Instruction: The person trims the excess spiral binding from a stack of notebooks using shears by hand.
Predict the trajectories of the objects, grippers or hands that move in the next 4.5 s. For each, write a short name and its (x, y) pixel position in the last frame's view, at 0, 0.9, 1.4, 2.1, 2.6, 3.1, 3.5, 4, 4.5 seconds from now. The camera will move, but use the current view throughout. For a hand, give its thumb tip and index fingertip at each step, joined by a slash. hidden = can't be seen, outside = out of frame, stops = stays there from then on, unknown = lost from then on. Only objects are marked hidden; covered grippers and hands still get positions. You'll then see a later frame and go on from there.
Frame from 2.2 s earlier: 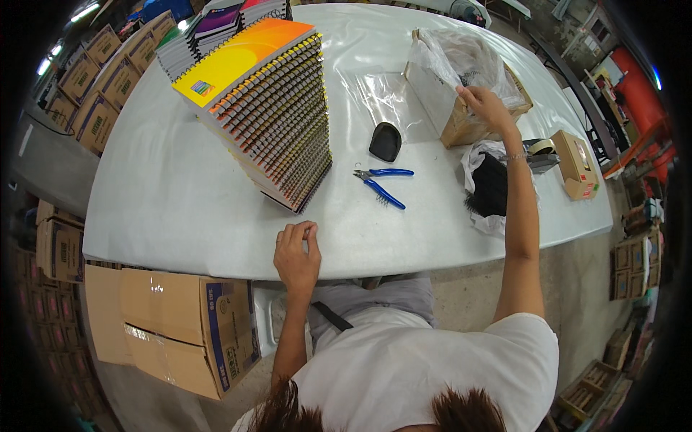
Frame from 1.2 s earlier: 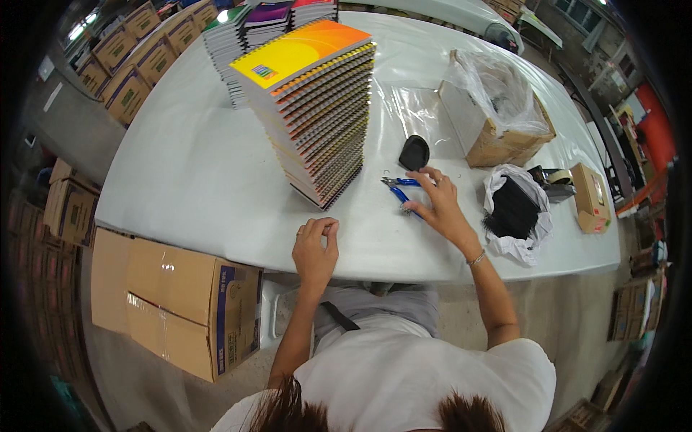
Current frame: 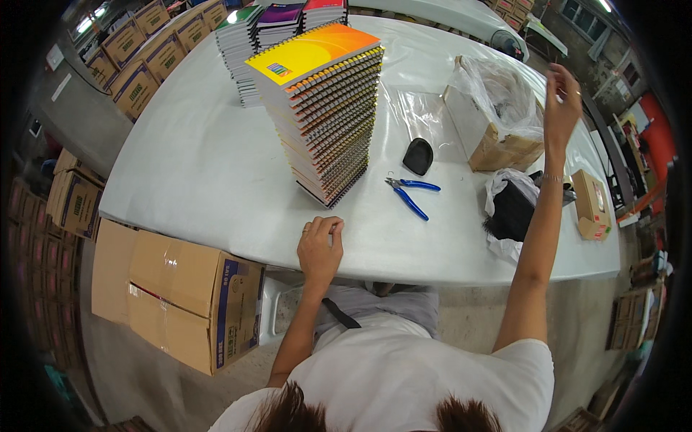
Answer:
blue-handled cutting shears: (409, 192) (422, 181) (356, 139) (332, 152) (321, 155) (336, 163) (320, 160) (323, 159) (328, 164)
left hand: (341, 226)/(339, 224) (239, 76)/(257, 50) (269, 59)/(308, 57) (260, 67)/(304, 58) (262, 68)/(306, 59) (260, 72)/(303, 61) (253, 70)/(302, 59) stops
right hand: (550, 75)/(553, 64) (418, 195)/(423, 177) (348, 182)/(366, 117) (322, 195)/(328, 128) (318, 198)/(327, 131) (325, 187)/(335, 135) (311, 177)/(319, 130) (310, 176)/(317, 132) (316, 184)/(326, 137)

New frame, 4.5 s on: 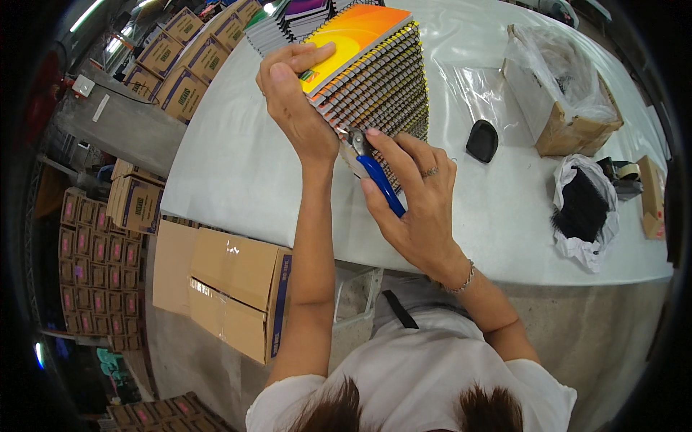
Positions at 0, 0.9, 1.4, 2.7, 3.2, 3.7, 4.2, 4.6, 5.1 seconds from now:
blue-handled cutting shears: (373, 168) (373, 167) (382, 171) (379, 177) (385, 179) (378, 169) (378, 186) (386, 184) (394, 184)
left hand: (269, 76)/(329, 49) (268, 77)/(329, 49) (264, 77)/(326, 49) (270, 79)/(317, 49) stops
right hand: (365, 187)/(370, 136) (369, 185)/(372, 138) (377, 188)/(378, 142) (375, 190)/(374, 148) (377, 194)/(383, 151) (381, 185)/(376, 162) (381, 187)/(380, 164) (382, 194)/(390, 160) (388, 195)/(398, 161)

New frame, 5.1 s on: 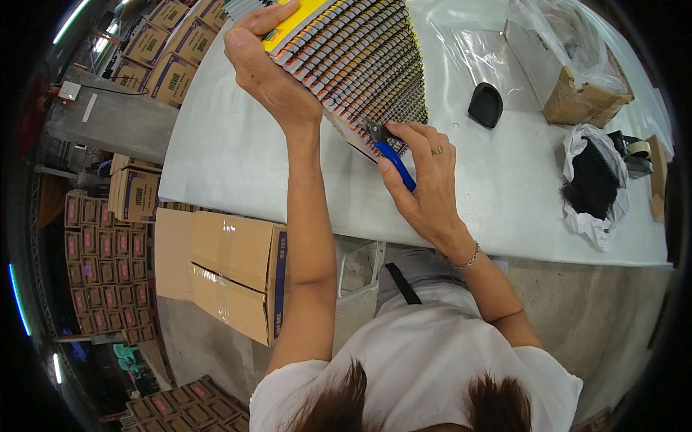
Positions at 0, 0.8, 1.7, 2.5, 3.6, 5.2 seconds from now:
blue-handled cutting shears: (389, 151) (388, 157) (384, 170) (397, 161) (392, 170) (391, 181)
right hand: (383, 164)/(393, 125) (381, 167)/(390, 131) (392, 161)/(377, 163) (390, 176)/(396, 144) (383, 179)/(387, 154) (386, 176)/(387, 164)

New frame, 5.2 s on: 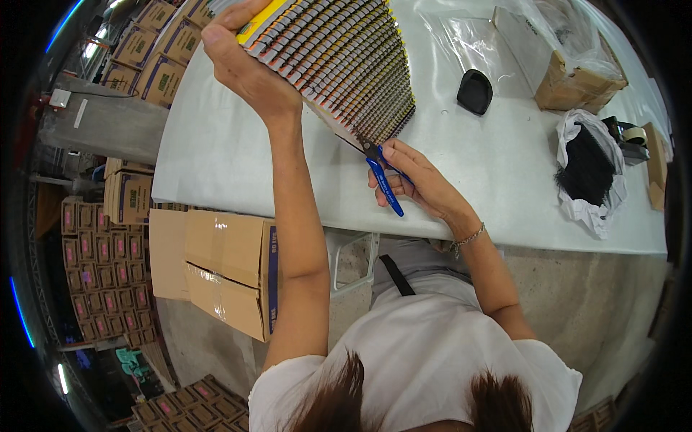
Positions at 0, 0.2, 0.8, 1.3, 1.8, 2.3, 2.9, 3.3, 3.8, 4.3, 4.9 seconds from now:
blue-handled cutting shears: (381, 171) (387, 158) (387, 160) (382, 174) (390, 168) (394, 168) (387, 169) (389, 168) (383, 158) (396, 171) (394, 168)
left hand: (202, 45)/(260, 1) (201, 47)/(258, 2) (201, 46)/outside (196, 47)/(251, 4) (198, 46)/(253, 5) (195, 46)/(245, 6) (196, 49)/(249, 8) stops
right hand: (374, 166)/(376, 154) (380, 167)/(386, 142) (379, 171)/(387, 143) (380, 169)/(377, 160) (380, 174)/(388, 150) (385, 169)/(391, 156) (380, 177)/(387, 155) (381, 174)/(389, 153) (387, 163)/(385, 165) (390, 179)/(398, 156) (384, 174)/(394, 156)

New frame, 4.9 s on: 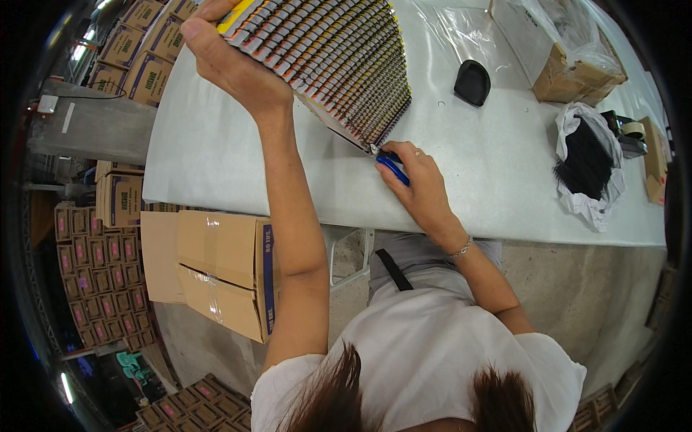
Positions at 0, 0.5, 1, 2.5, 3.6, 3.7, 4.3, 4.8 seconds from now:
blue-handled cutting shears: (389, 162) (391, 158) (390, 162) (393, 163) (390, 164) (392, 164) (412, 168) (396, 159)
left hand: (177, 44)/outside (180, 44)/outside (179, 45)/outside (179, 42)/outside (186, 37)/outside (202, 44)/(191, 3) (367, 152)/(301, 111) (359, 146)/(309, 108)
right hand: (379, 168)/(388, 149) (385, 166)/(391, 147) (383, 169)/(388, 148) (386, 168)/(392, 152) (383, 171)/(391, 150) (386, 171)/(395, 147) (415, 185)/(429, 149) (394, 176)/(411, 145)

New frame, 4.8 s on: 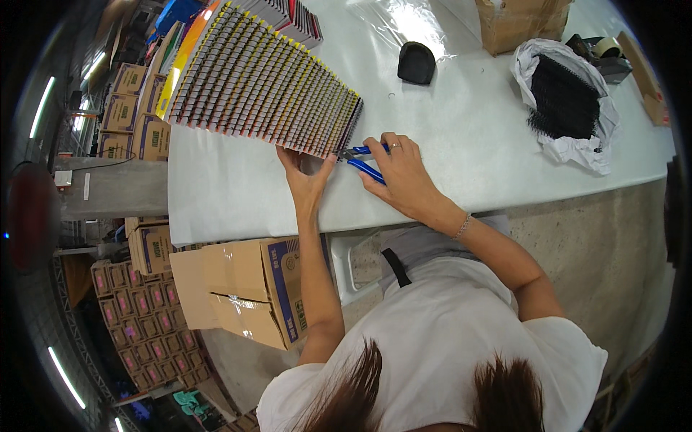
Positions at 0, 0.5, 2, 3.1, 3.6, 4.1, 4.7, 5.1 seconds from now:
right hand: (364, 176)/(371, 143) (363, 179)/(368, 145) (357, 180)/(364, 162) (364, 179)/(371, 150) stops

